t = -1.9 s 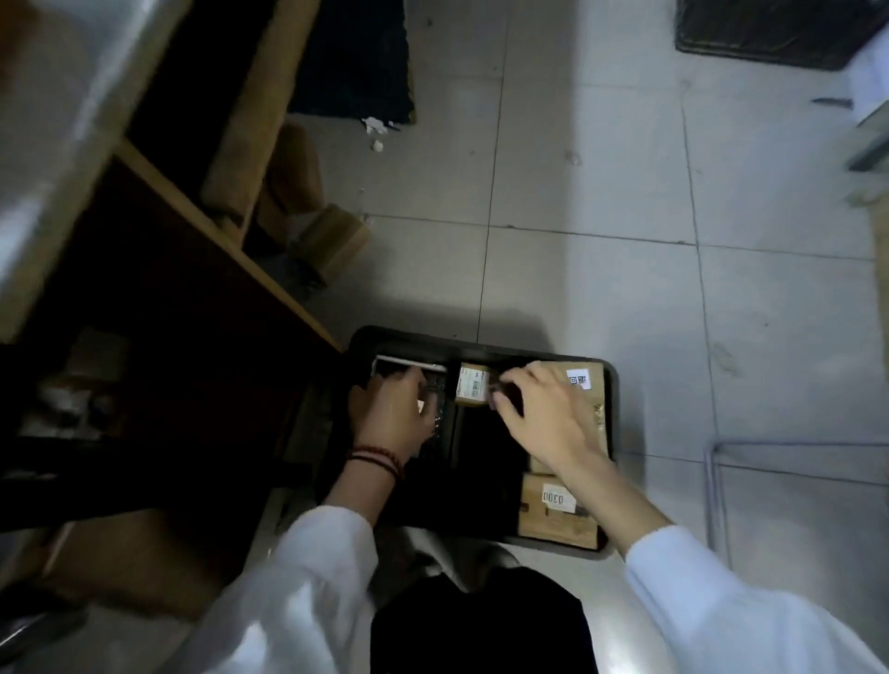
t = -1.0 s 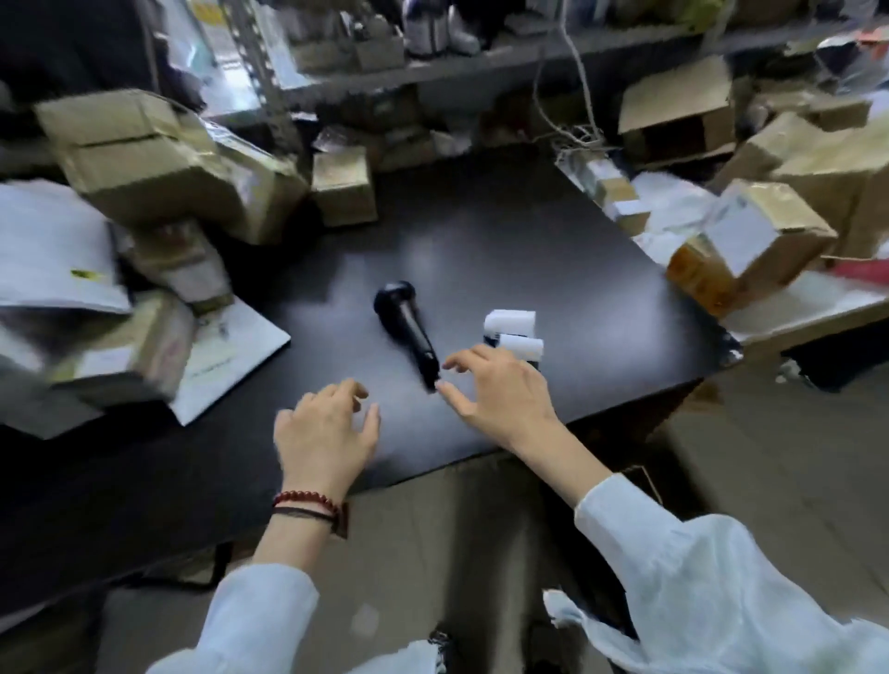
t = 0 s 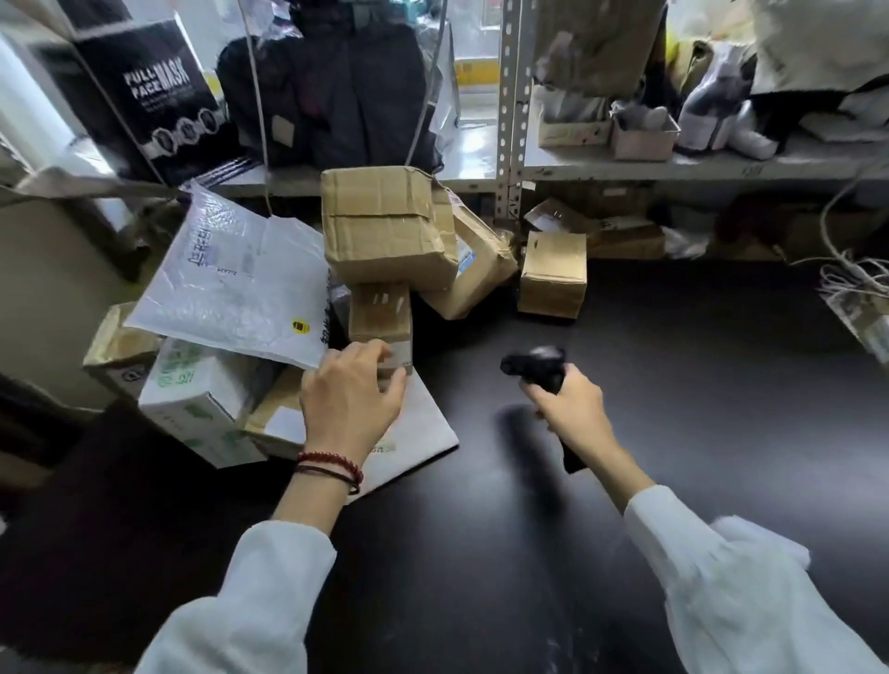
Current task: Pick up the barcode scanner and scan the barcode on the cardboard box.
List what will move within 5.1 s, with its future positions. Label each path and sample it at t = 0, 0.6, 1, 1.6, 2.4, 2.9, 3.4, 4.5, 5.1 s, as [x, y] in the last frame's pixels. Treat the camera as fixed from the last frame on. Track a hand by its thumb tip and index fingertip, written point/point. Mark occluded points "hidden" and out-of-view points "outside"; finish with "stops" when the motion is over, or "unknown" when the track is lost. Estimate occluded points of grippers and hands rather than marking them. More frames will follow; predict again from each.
black barcode scanner: [547, 381] [456, 229] [480, 184] [645, 348] [681, 439] [652, 438] [657, 450] [657, 450] [678, 488]
large worn cardboard box with handwriting: [388, 227] [380, 224] [405, 193] [565, 350] [554, 417] [538, 414] [510, 394] [561, 341] [559, 360]
left hand: [400, 368]/[388, 355] [369, 277]/[338, 220] [390, 200]/[370, 149] [557, 362]/[531, 333] [532, 348]/[527, 325] [601, 388]/[590, 331] [582, 343]/[565, 304] [538, 320]/[514, 283] [549, 353]/[505, 309]
right hand: [522, 381]/[539, 378] [431, 239]/[453, 209] [445, 181]/[474, 152] [611, 347]/[646, 320] [659, 416]/[664, 419] [627, 427]/[633, 432] [626, 431]/[635, 442] [624, 440]/[647, 443] [652, 486]/[674, 488]

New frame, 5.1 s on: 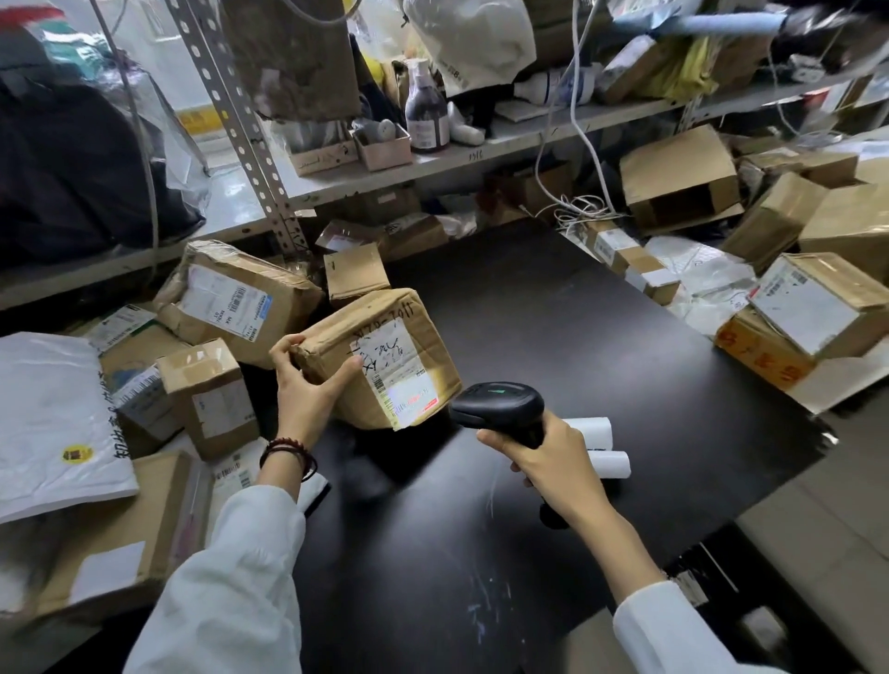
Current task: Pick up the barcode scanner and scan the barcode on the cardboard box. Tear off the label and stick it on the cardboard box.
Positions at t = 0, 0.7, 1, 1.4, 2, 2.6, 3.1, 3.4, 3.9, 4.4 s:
black barcode scanner: [510, 420] [506, 442] [495, 445] [474, 470] [501, 419] stops
large worn cardboard box with handwriting: [379, 361] [377, 362] [358, 397] [366, 399] stops
white label roll: [597, 446] [597, 446] [597, 446] [597, 446] [588, 456] [578, 460] [571, 453] [567, 452] [561, 447] [541, 435]
white return sticker: hidden hidden hidden hidden [585, 448] [592, 434] [584, 431] [584, 428] [577, 423] [513, 366]
left hand: [362, 359]/[309, 336] [356, 367]/[305, 348] [343, 410]/[303, 411] [375, 471]/[315, 470] [552, 426]/[575, 417] [592, 432]/[586, 411] [586, 429]/[580, 410] [578, 420]/[578, 413] [572, 413]/[571, 409] [509, 358]/[504, 351]
right hand: [478, 430]/[499, 422] [479, 445]/[503, 425] [483, 435]/[498, 428] [471, 443]/[489, 456] [606, 462]/[623, 422] [585, 445]/[587, 411] [580, 447]/[589, 411] [574, 442]/[582, 414] [574, 436]/[573, 403] [527, 415]/[560, 357]

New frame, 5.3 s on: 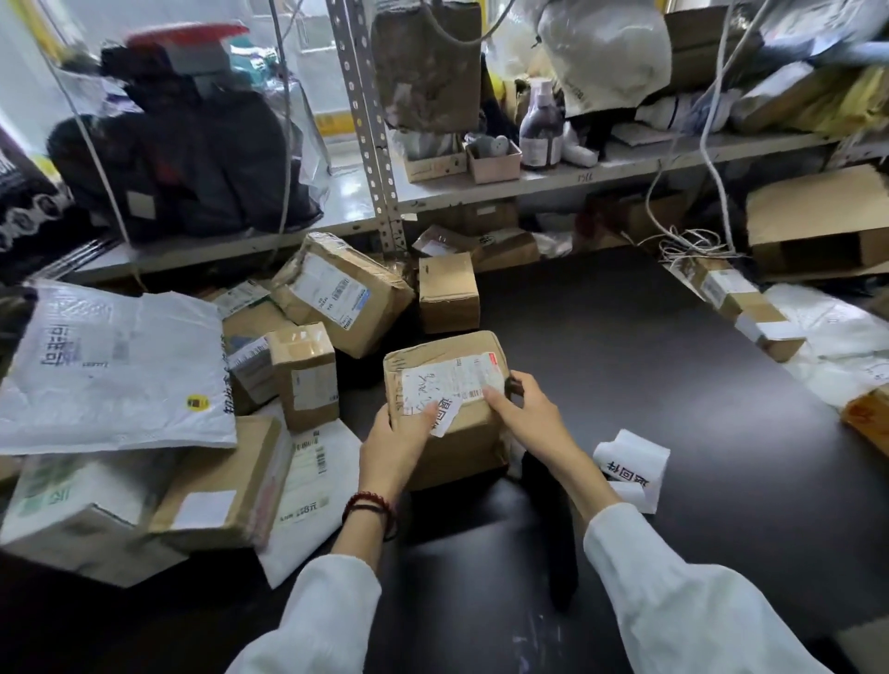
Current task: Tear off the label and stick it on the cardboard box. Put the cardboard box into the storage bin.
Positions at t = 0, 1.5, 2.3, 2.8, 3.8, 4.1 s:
large worn cardboard box with handwriting: [449, 406] outside outside outside outside outside
white return sticker: [443, 414] outside outside outside outside outside
left hand: [432, 400]/[405, 400] outside outside outside outside outside
right hand: [486, 383]/[503, 367] outside outside outside outside outside

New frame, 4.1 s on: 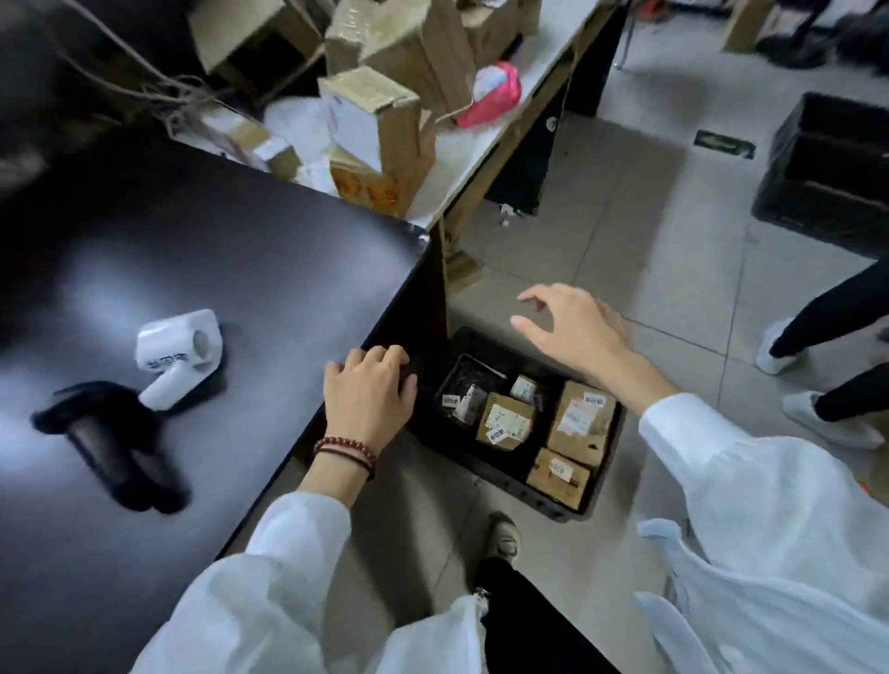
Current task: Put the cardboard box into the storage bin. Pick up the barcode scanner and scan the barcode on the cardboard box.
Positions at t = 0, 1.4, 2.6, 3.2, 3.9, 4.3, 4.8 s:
black barcode scanner: [100, 438] [100, 438] outside outside outside outside outside
left hand: [413, 373]/[401, 358] outside outside outside outside outside outside
right hand: [512, 316]/[518, 297] outside outside outside outside outside outside

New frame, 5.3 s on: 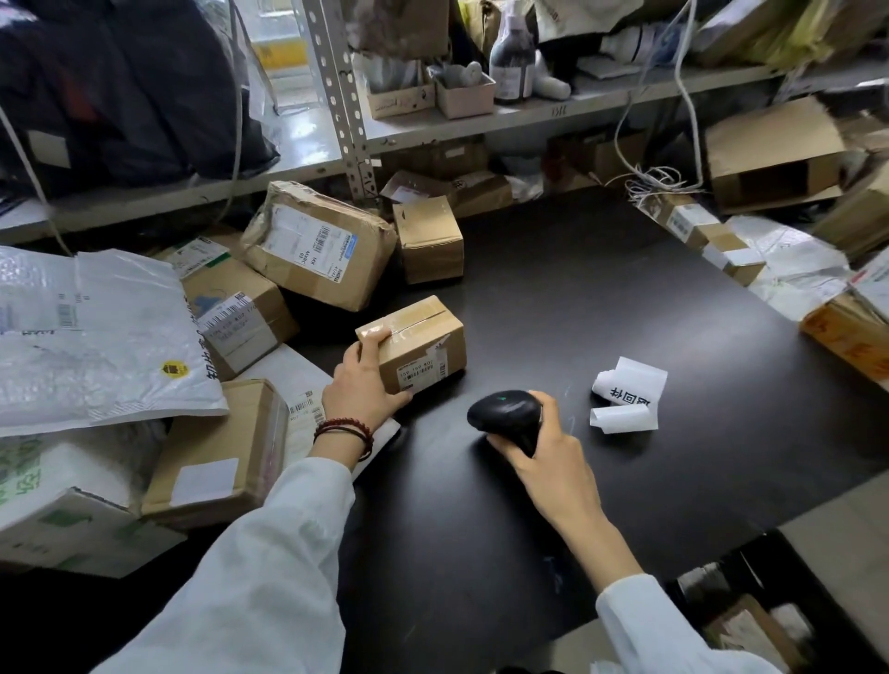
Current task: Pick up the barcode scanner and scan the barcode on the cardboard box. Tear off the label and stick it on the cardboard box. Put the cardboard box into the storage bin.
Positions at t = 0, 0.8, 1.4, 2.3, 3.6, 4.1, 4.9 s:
black barcode scanner: [511, 420] [540, 464] stops
small taped cardboard box: [414, 347] [435, 346] [435, 346] [435, 346] [434, 346] [436, 334] outside
white label roll: [628, 396] [631, 393] [633, 409] [615, 394] [595, 393] stops
white return sticker: [631, 396] [631, 396] [644, 399] [627, 390] [444, 324] [452, 319] outside
left hand: [409, 393]/[381, 333] [605, 366]/[618, 355] [645, 393]/[649, 380] [635, 379]/[628, 375] [420, 346]/[394, 309] [425, 344]/[384, 317] outside/[862, 405]
right hand: [492, 430]/[523, 393] [635, 389]/[657, 361] [641, 404]/[649, 376] [609, 396]/[623, 369] [456, 315]/[466, 315] [460, 334]/[475, 321] outside

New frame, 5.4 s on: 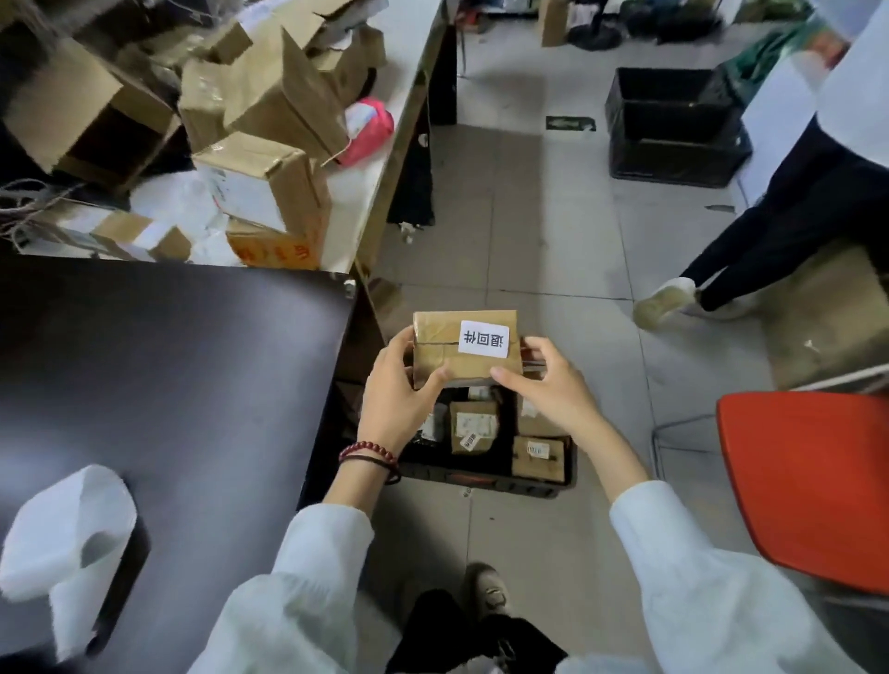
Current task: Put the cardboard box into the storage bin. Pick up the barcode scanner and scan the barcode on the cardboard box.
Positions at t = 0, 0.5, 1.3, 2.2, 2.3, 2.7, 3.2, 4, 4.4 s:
small taped cardboard box: [467, 347] [482, 335] [477, 438] [470, 450] [469, 447] [468, 459] [480, 460] [480, 460] hidden
white return sticker: [483, 339] [494, 332] [486, 434] [480, 448] [479, 445] [475, 457] [487, 458] [487, 458] hidden
left hand: [448, 367]/[419, 324] [460, 334]/[449, 317] [460, 421]/[458, 428] [458, 424]/[455, 430] [456, 425]/[451, 426] [452, 438]/[453, 444] [452, 439]/[447, 435] [361, 399]/[345, 401] outside
right hand: [492, 365]/[517, 335] [501, 329]/[520, 321] [491, 424]/[499, 425] [489, 431]/[491, 437] [488, 429]/[489, 434] [488, 443]/[492, 445] [488, 443]/[492, 437] [429, 388]/[431, 374] outside/[191, 642]

